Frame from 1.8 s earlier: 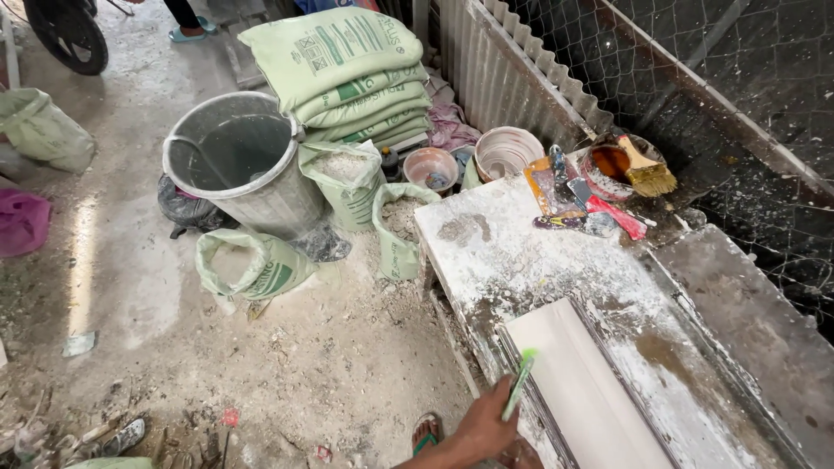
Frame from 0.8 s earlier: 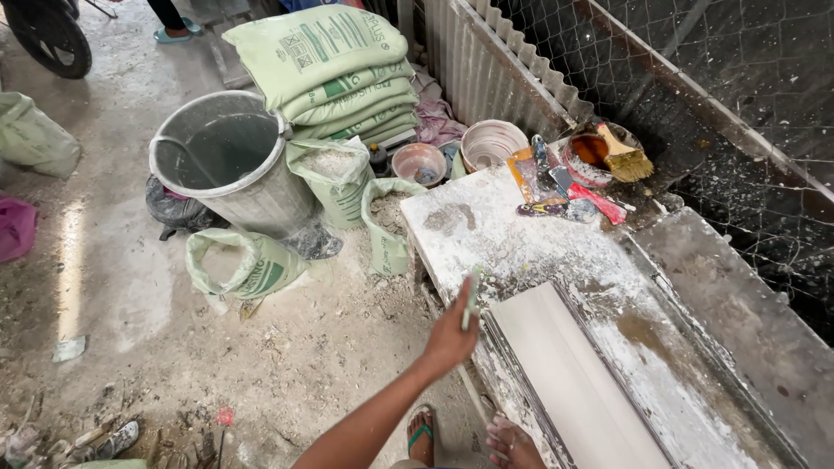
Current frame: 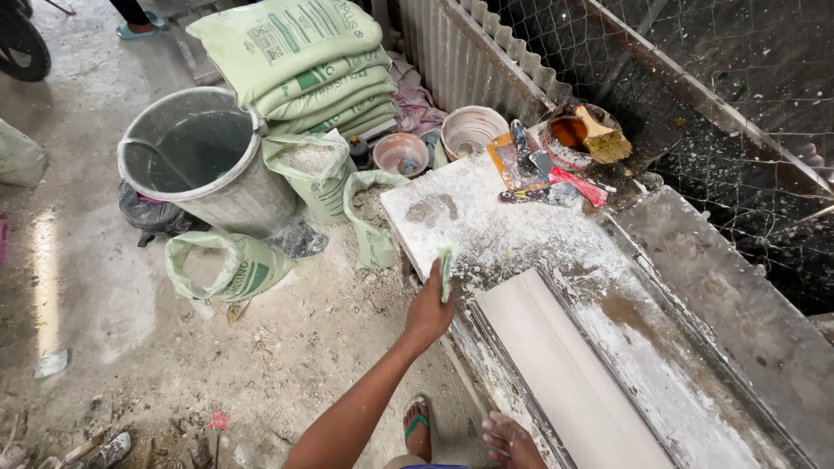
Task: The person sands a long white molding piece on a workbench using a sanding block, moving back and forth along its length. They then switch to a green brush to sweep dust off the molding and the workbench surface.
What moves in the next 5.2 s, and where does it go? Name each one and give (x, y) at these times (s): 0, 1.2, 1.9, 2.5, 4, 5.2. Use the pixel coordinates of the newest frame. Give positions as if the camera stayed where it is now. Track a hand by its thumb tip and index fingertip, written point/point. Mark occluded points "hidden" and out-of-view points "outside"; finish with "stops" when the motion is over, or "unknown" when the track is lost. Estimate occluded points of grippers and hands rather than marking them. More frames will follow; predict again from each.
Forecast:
green scrub brush: (446, 275) (442, 283) (471, 236) (547, 221) (594, 280) (601, 287)
left hand: (458, 297)/(440, 263) (442, 299)/(429, 271) (472, 248)/(470, 234) (534, 232)/(538, 219) (586, 292)/(591, 284) (612, 344)/(614, 323)
right hand: (496, 423)/(491, 417) (504, 429)/(494, 424) (523, 440)/(508, 438) outside/(534, 459) outside outside

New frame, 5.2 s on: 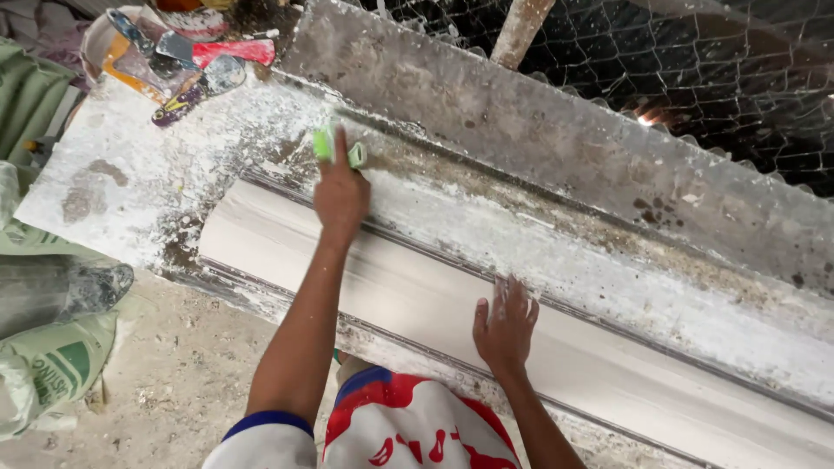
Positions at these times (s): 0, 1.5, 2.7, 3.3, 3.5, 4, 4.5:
green scrub brush: (336, 149) (174, 257) (391, 331) (458, 335) (465, 362) (429, 310) (578, 327)
left hand: (384, 191)/(376, 169) (218, 281)/(189, 255) (384, 359)/(375, 330) (454, 378)/(446, 359) (451, 382)/(447, 365) (421, 320)/(376, 280) (566, 294)/(553, 276)
right hand: (483, 303)/(501, 279) (474, 323)/(477, 293) (564, 432)/(542, 412) (636, 443)/(615, 430) (645, 448)/(623, 435) (637, 443)/(625, 440) (620, 340)/(626, 325)

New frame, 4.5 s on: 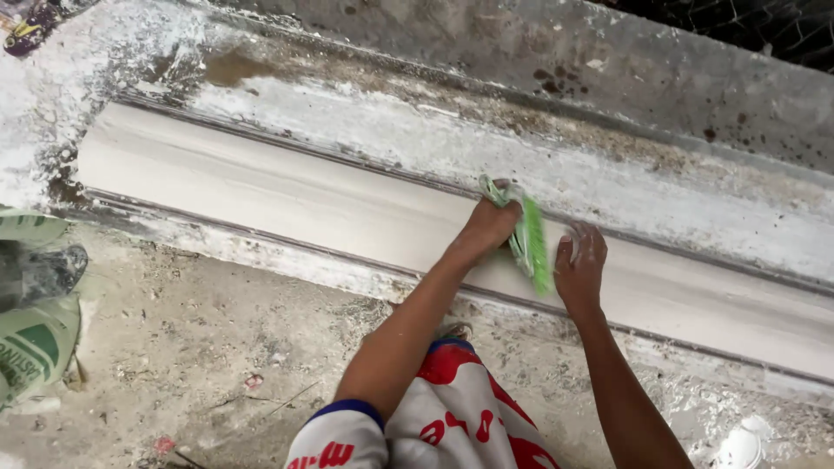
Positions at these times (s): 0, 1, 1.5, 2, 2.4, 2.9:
green scrub brush: (523, 234) (136, 94) (312, 119) (529, 142) (442, 139) (429, 120)
left hand: (505, 200)/(495, 186) (202, 107)/(157, 84) (330, 153)/(309, 102) (508, 153)/(511, 128) (463, 159)/(461, 125) (466, 150)/(449, 143)
right hand: (565, 241)/(573, 226) (570, 232)/(573, 221) (568, 235)/(572, 223) (564, 247)/(572, 232) (561, 245)/(571, 230) (652, 266)/(667, 249)

